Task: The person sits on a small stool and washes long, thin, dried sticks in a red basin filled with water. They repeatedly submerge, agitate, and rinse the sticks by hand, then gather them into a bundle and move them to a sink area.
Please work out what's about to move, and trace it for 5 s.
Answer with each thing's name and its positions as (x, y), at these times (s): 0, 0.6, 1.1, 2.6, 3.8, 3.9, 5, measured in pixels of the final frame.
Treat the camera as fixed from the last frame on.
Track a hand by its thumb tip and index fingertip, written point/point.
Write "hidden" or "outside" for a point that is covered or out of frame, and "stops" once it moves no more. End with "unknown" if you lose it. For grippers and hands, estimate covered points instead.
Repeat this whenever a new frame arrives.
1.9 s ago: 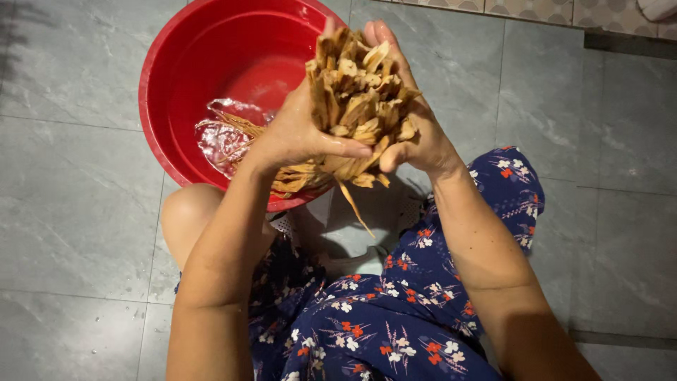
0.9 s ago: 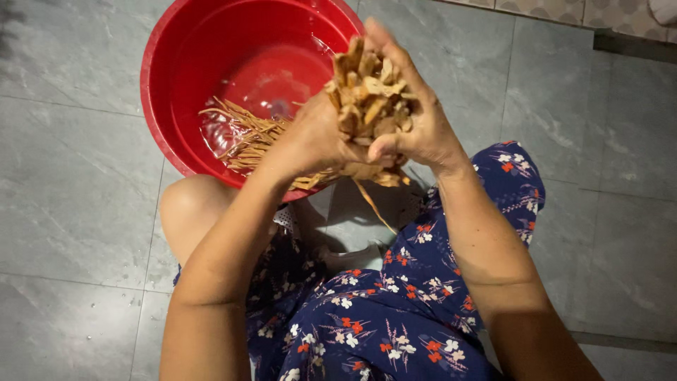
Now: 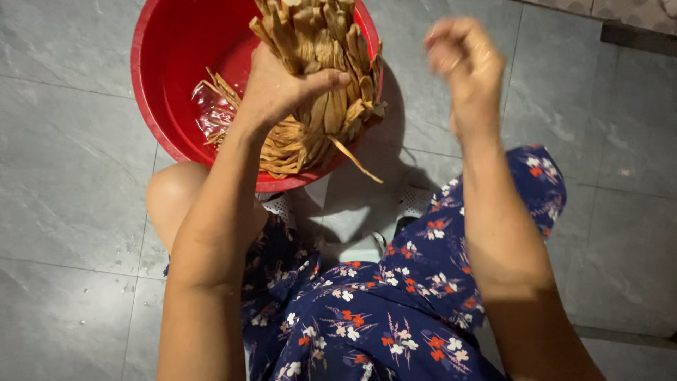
bundle of long dried tan sticks: (312, 101) (314, 103) (325, 110) (331, 106) (323, 103) (314, 98) (338, 111)
single long dried tan strip: hidden hidden hidden (419, 71) (588, 85) (607, 87) (419, 138)
left hand: (344, 79)/(333, 44) (352, 83)/(338, 45) (369, 107)/(359, 55) (371, 102)/(362, 55) (361, 92)/(347, 46) (351, 88)/(340, 45) (389, 123)/(368, 36)
right hand: (422, 59)/(423, 39) (373, 108)/(380, 95) (389, 81)/(400, 64) (417, 65)/(440, 49) unknown

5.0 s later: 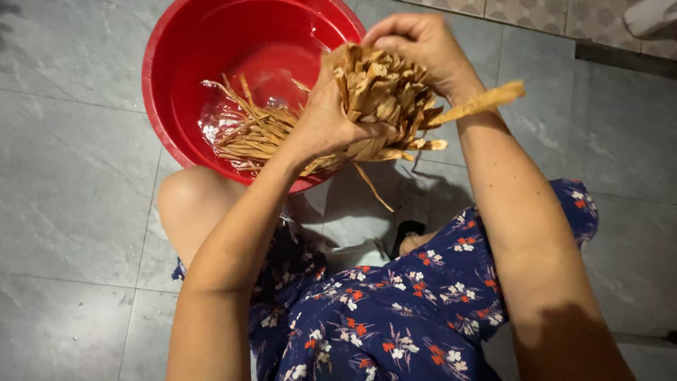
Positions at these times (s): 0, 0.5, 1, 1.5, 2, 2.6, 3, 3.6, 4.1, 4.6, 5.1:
bundle of long dried tan sticks: (344, 122) (340, 123) (345, 123) (343, 120) (341, 117) (332, 131) (337, 124) (347, 124) (345, 127) (337, 129) (333, 130)
single long dried tan strip: (419, 148) (442, 103) (320, 79) (435, 78) (419, 133) (386, 135) (377, 119) (386, 129) (381, 130) (385, 69) (392, 59)
left hand: (391, 134)/(373, 54) (380, 135)/(368, 57) (384, 147)/(374, 50) (378, 132)/(361, 36) (387, 108)/(366, 55) (413, 142)/(391, 83) (386, 142)/(390, 74) (375, 125)/(360, 50) (364, 102)/(368, 63) (371, 128)/(366, 92) (365, 118)/(359, 73)
right hand: (378, 41)/(374, 35) (425, 82)/(412, 73) (387, 66)/(370, 60) (481, 91)/(474, 75) (428, 214)/(410, 188) (374, 95)/(367, 81) (388, 69)/(398, 72) (441, 71)/(419, 38) (412, 22)/(398, 33) (407, 38)/(399, 44) (428, 29)/(411, 33)

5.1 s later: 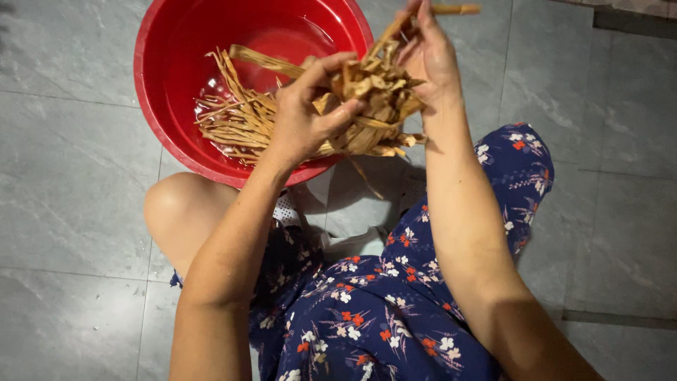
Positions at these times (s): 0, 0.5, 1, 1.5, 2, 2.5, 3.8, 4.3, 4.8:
bundle of long dried tan sticks: (328, 116) (328, 110) (323, 112) (327, 113) (316, 111) (300, 105) (377, 76) (336, 78) (335, 103)
single long dried tan strip: (386, 37) (367, 117) (355, 95) (385, 114) (374, 72) (329, 35) (452, 19) (460, 8) (439, 16)
left hand: (359, 103)/(350, 54) (319, 65)/(312, 28) (352, 108)/(374, 90) (403, 142)/(414, 127) (409, 102)/(394, 83) (359, 55)/(351, 56) (415, 110)/outside (406, 48)/outside (410, 40)/(403, 17)
right hand: (425, 3)/(406, 8) outside/(422, 20) unknown

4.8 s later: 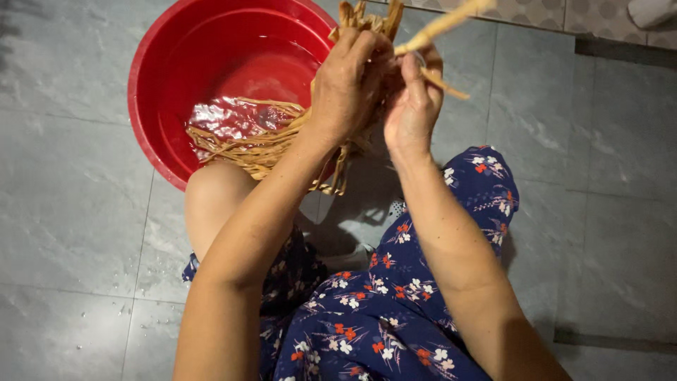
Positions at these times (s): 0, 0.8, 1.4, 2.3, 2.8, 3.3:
single long dried tan strip: (418, 42) (429, 75) (420, 76) (399, 90) (391, 88) (381, 85)
left hand: (391, 64)/(384, 43) (401, 88)/(398, 66) (401, 75)/(391, 74) (389, 97)/(386, 81) (390, 103)/(386, 92) (388, 117)/(385, 102)
right hand: (411, 61)/(413, 47) (401, 78)/(409, 48) (399, 85)/(411, 67) (398, 98)/(402, 94) (428, 79)/(436, 77) (432, 64)/(428, 70)

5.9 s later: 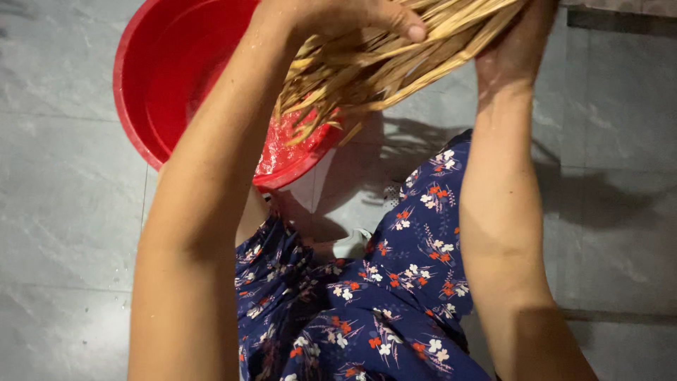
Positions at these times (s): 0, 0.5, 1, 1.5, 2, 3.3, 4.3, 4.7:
bundle of long dried tan sticks: (413, 48) outside outside outside (574, 29) (408, 4) outside outside
left hand: (416, 37)/(398, 12) (407, 2)/outside (450, 24)/outside (403, 57)/outside (343, 76)/(347, 46) (343, 91)/(331, 31) (390, 85)/(393, 76) (627, 31)/(631, 23)
right hand: outside (469, 1)/outside (465, 6)/outside (562, 6)/outside (610, 2)/outside (409, 89)/(428, 64) (450, 54)/(495, 17) outside

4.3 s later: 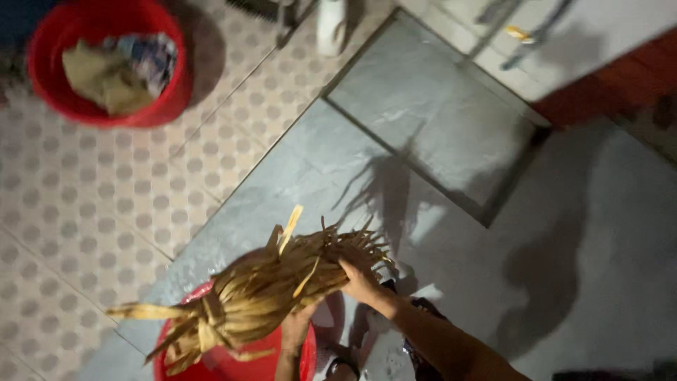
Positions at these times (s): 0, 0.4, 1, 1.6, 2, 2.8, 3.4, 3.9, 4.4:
bundle of long dried tan sticks: (273, 288) (343, 186) outside outside outside outside outside outside outside
single long dried tan strip: (209, 317) (290, 166) hidden hidden hidden hidden hidden hidden hidden
left hand: (318, 299)/(311, 286) (377, 231)/(374, 224) outside unknown
right hand: (328, 274)/(327, 250) (402, 225)/(427, 192) (644, 178)/(655, 156) outside outside outside outside outside outside

